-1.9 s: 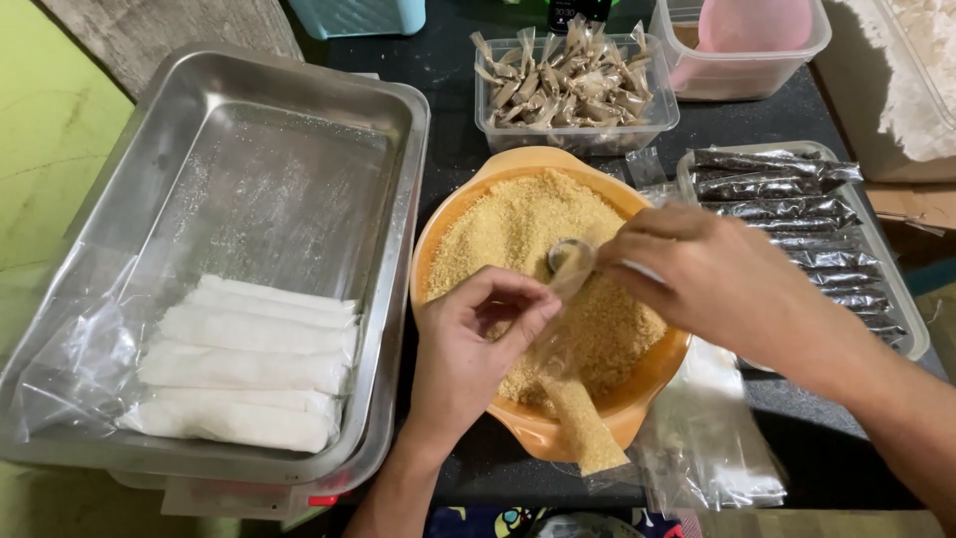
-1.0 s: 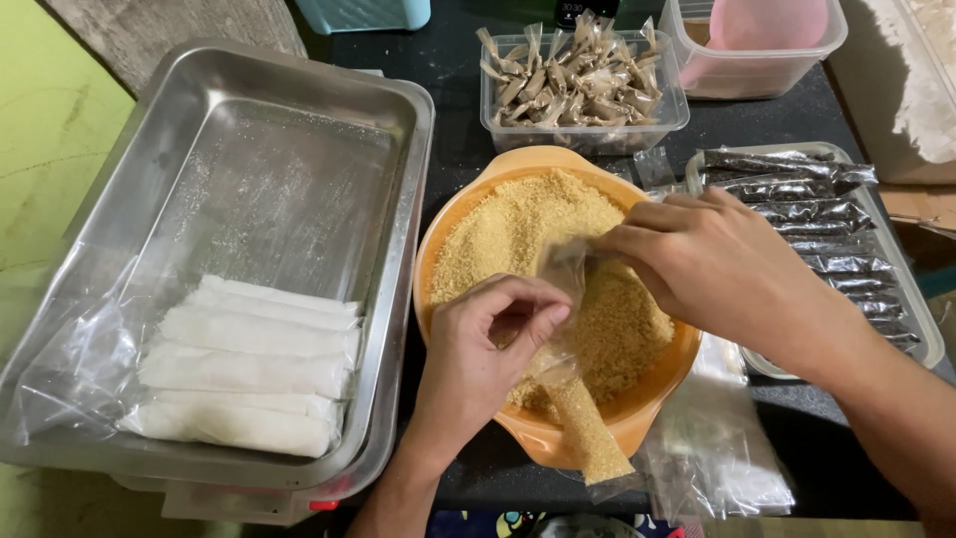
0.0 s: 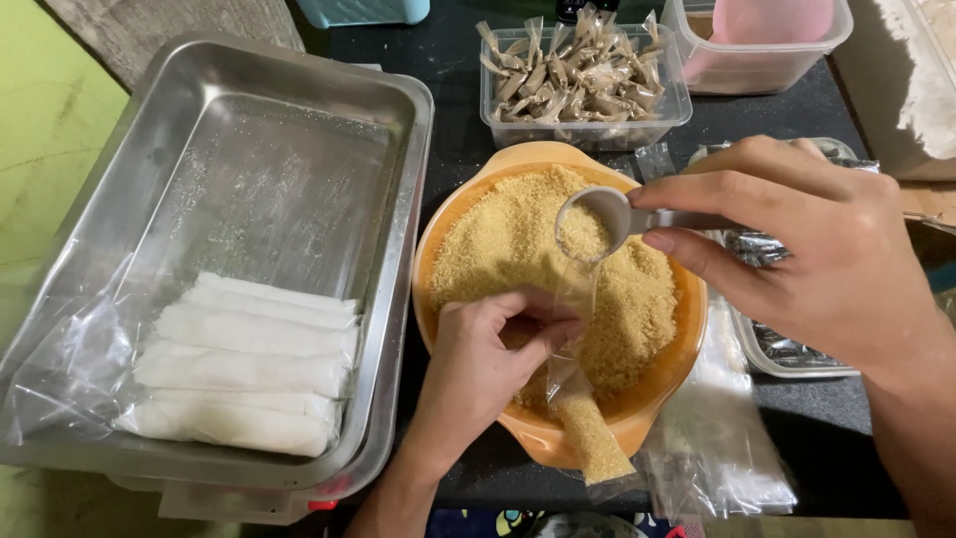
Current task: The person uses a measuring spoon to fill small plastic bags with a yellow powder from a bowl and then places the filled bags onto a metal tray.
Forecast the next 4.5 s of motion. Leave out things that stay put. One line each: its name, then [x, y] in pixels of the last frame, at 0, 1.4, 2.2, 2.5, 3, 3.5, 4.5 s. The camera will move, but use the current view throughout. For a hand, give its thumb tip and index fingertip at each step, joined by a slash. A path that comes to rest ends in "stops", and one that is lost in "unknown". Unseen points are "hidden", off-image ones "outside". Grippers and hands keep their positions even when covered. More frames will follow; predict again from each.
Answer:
gray measuring spoon: [639, 220] [611, 224] [626, 227] [642, 218] [639, 223] [627, 236] [616, 258]
left hand: [582, 335]/[577, 319] [574, 327]/[571, 302] [573, 328]/[573, 316] [580, 335]/[572, 313] [578, 331]/[564, 307] [579, 331]/[563, 306] [571, 325]/[569, 289]
right hand: [646, 236]/[646, 204] [643, 223]/[614, 210] [643, 232]/[617, 217] [657, 231]/[636, 206] [654, 229]/[646, 209] [648, 241]/[642, 223] [637, 254]/[606, 241]

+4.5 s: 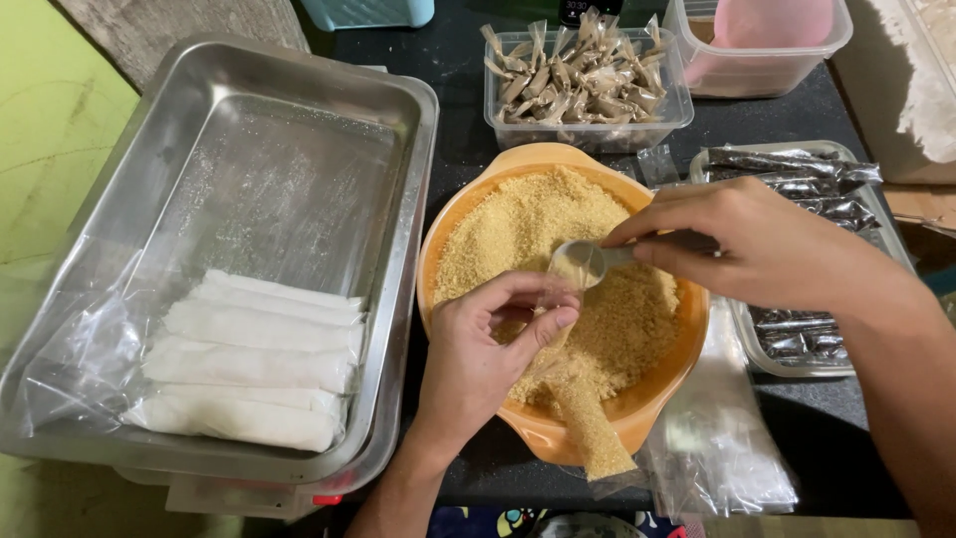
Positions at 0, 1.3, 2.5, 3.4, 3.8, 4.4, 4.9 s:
gray measuring spoon: [618, 257] [630, 222] [608, 269] [637, 214] [630, 223] [629, 249] [611, 267]
right hand: [639, 254]/[609, 241] [643, 222]/[636, 204] [618, 275]/[591, 258] [639, 224]/[640, 197] [641, 226]/[641, 208] [648, 258]/[627, 242] [616, 274]/[602, 244]

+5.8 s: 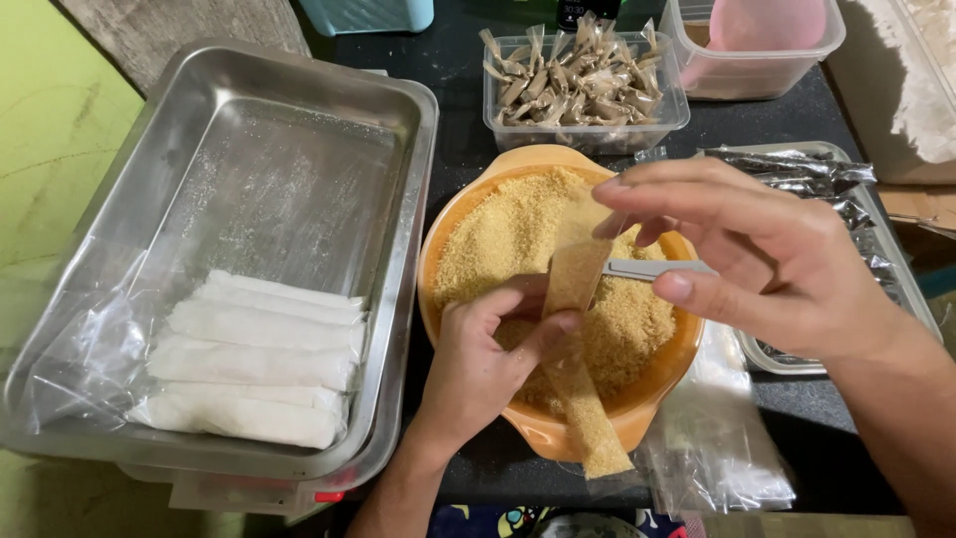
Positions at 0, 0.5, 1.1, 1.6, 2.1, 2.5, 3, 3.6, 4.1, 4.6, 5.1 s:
narrow plastic bag of yellow powder: [568, 353] [582, 338] [578, 318] [592, 281] [597, 279] [600, 280] [605, 275] [599, 265] [586, 236] [568, 259] [359, 119]
left hand: [578, 323]/[578, 296] [579, 338]/[578, 292] [550, 309]/[575, 278] [540, 289]/[544, 291] [542, 289]/[547, 261] [563, 276]/[556, 267] [526, 258]/[549, 185] [616, 299]/[607, 265] [589, 284]/[580, 253] [579, 311]/[569, 262] [359, 140]/[306, 66]
right hand: [665, 282]/[617, 194] [675, 277]/[630, 173] [672, 272]/[623, 160] [727, 216]/[675, 100] [740, 222]/[674, 103] [758, 207]/[686, 83] [775, 206]/[699, 70] [720, 214]/[680, 82] [678, 208]/[623, 116] [639, 216]/[593, 197] [624, 252]/[572, 241]

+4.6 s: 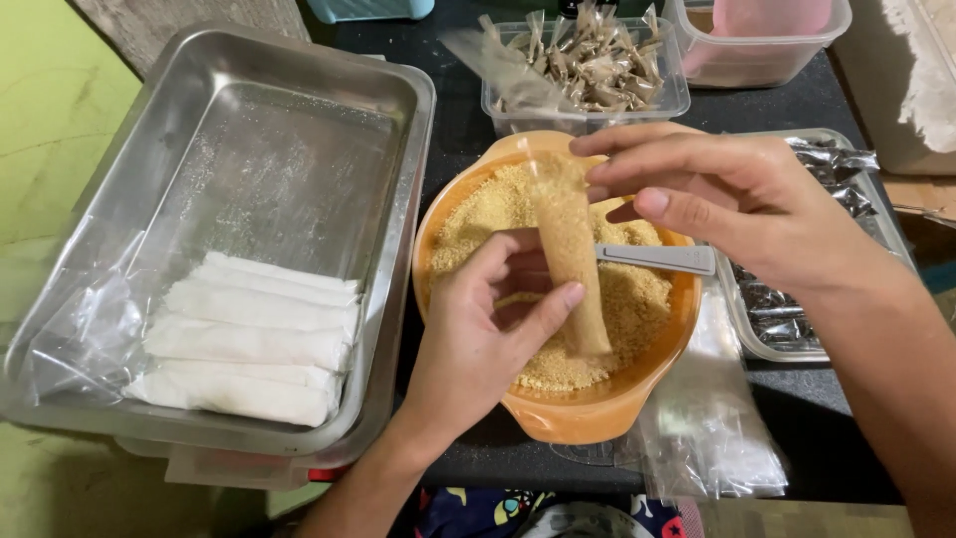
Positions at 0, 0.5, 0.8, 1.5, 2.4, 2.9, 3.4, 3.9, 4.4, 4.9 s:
narrow plastic bag of yellow powder: [569, 247] [363, 101] [276, 65] [335, 117] stops
left hand: [579, 298]/[570, 249] [360, 124]/[307, 49] [272, 64]/[228, 40] [309, 120]/[272, 107] [375, 183]/[364, 125] [380, 184]/[370, 126] [379, 177]/[358, 99] [377, 172]/[359, 106] [381, 199]/[358, 138] [591, 462]/[560, 343]
right hand: [641, 202]/[595, 183] [625, 238]/[573, 227] [616, 245]/[567, 239] [615, 258]/[563, 252] [603, 264]/[556, 255] [594, 295]/[545, 267] [589, 304]/[550, 276] [593, 311]/[556, 287] [604, 313]/[563, 285] [621, 313]/[632, 304]

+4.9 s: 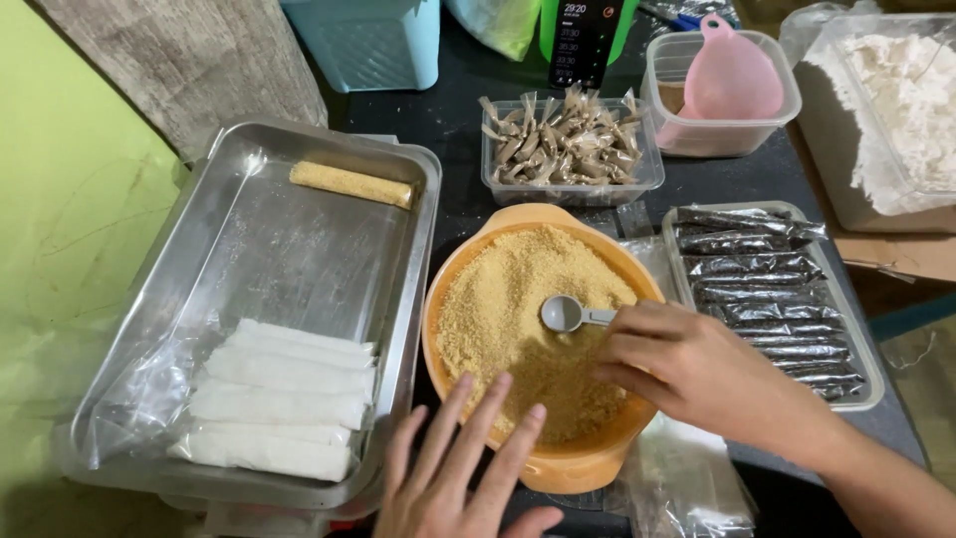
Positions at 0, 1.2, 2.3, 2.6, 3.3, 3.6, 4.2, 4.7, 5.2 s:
narrow clear plastic bag: hidden hidden hidden [674, 433] [556, 402] [550, 385] [574, 362] [551, 392] [555, 390]
left hand: [567, 511]/[541, 408] [558, 366]/[551, 340] [553, 369]/[549, 344] [557, 371]/[550, 343] [547, 317]/[564, 318] [563, 341]/[569, 342] [574, 360]/[574, 321] [575, 364]/[569, 324] [578, 366]/[568, 329]
right hand: [594, 377]/[603, 368] [681, 398]/[648, 384] [662, 419]/[661, 425] [677, 415]/[692, 412] [552, 379]/[546, 403] [568, 359]/[575, 348] [593, 301]/[606, 300] [564, 359]/[565, 332] [571, 356]/[563, 335]

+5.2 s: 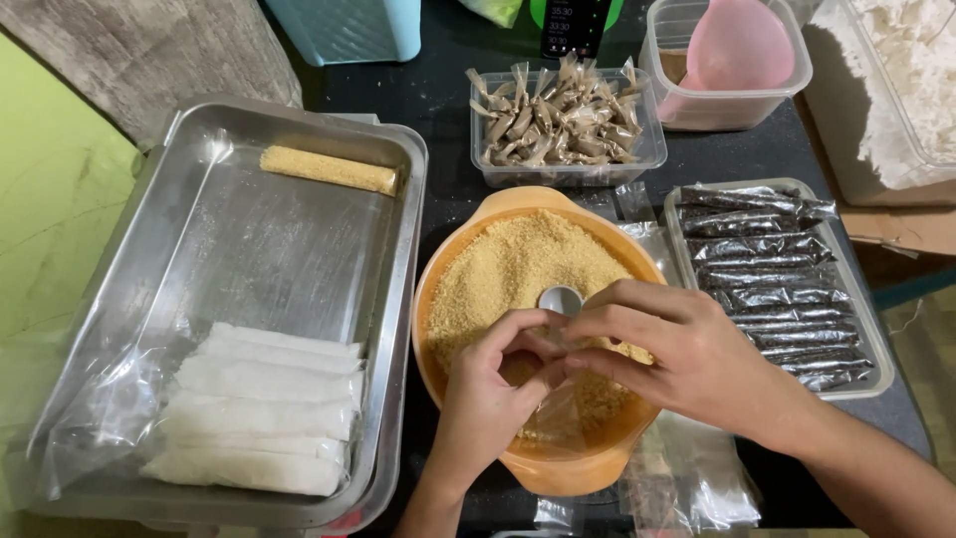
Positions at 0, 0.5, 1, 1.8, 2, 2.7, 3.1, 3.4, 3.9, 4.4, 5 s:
gray measuring spoon: [568, 302] [568, 302] [599, 308] [658, 334] [629, 332] [579, 320] [611, 278] [610, 296] [635, 281] [639, 287] [628, 300]
left hand: [578, 367]/[567, 327] [580, 371]/[573, 336] [562, 353]/[560, 339] [569, 364]/[564, 342] [570, 363]/[564, 342] [565, 368]/[559, 341] [577, 368]/[571, 344] [578, 368]/[572, 344] [576, 368]/[571, 339] [577, 370]/[570, 350] [573, 369]/[564, 340]
right hand: [571, 360]/[562, 337] [617, 320]/[617, 296] [608, 325]/[628, 300] [732, 316]/[669, 329] [703, 309]/[637, 329] [579, 345]/[566, 339] [627, 288]/[613, 266] [611, 312]/[602, 289] [641, 295]/[630, 275] [641, 305]/[636, 277] [632, 315]/[633, 291]

